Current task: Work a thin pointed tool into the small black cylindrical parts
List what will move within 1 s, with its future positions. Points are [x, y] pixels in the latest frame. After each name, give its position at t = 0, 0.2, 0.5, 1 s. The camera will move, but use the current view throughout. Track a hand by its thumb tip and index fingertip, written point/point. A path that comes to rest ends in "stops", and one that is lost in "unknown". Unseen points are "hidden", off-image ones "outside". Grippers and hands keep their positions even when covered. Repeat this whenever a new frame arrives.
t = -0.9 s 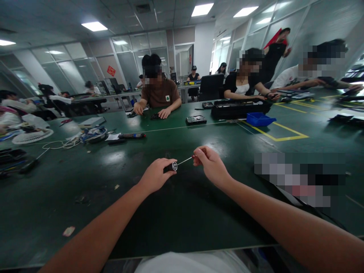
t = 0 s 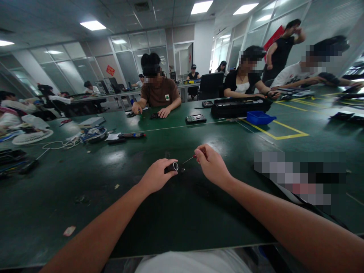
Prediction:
left hand: [176, 172]/[178, 162] [174, 169]/[175, 160] [175, 166]/[175, 156] [191, 174]/[187, 169]

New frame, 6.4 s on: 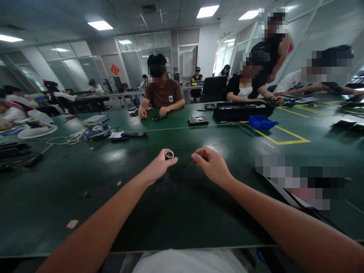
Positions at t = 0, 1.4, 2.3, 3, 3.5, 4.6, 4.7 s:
black cylindrical part with silver rim: [169, 155] [173, 164] [174, 165] [173, 164] stops
left hand: [175, 158]/[173, 153] [178, 169]/[180, 160] [179, 170]/[181, 161] [178, 170]/[180, 161] stops
right hand: [193, 154]/[194, 157] [193, 158]/[193, 157] [195, 153]/[192, 149] [195, 155]/[191, 151] [195, 157]/[190, 154] stops

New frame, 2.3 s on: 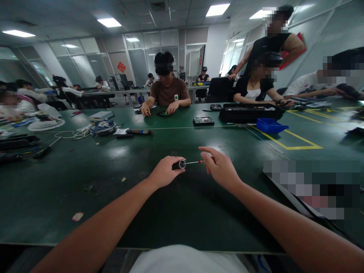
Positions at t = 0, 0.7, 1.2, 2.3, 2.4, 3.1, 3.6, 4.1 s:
right hand: [203, 153]/[198, 149] [202, 156]/[197, 152] [202, 157]/[196, 155] [200, 159]/[196, 158] [199, 158]/[198, 155] [203, 152]/[199, 155] [201, 157]/[198, 159] [201, 157]/[196, 159]

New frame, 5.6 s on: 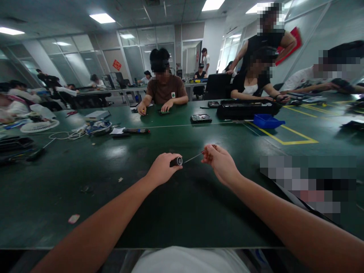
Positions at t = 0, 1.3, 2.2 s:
left hand: [181, 167]/[183, 159] [181, 166]/[180, 159] [187, 178]/[192, 173]
right hand: [206, 145]/[204, 150] [201, 151]/[199, 154] [201, 152]/[199, 155]

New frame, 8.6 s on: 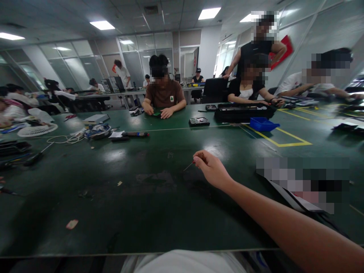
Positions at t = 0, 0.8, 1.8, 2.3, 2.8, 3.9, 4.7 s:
thin screwdriver with red handle: [192, 163] [192, 162] [195, 160] [191, 159] [192, 161] [196, 157] [194, 161]
black cylindrical part with silver rim: hidden [65, 155] [175, 164] stops
right hand: [195, 157]/[193, 159] [196, 157]/[194, 159] [201, 153]/[197, 153] [195, 157]/[195, 159] [197, 157]/[195, 161] [205, 147]/[202, 152] [197, 152]/[203, 167]

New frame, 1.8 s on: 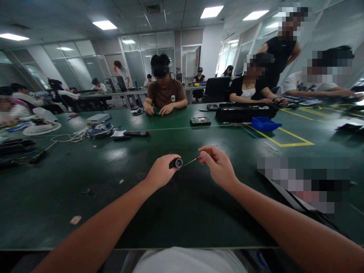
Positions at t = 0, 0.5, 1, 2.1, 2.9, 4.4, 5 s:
right hand: [201, 152]/[198, 152] [196, 156]/[196, 158] [198, 156]/[196, 160] [206, 146]/[203, 152] [198, 152]/[204, 166] [195, 158]/[190, 153] [195, 156]/[195, 157]

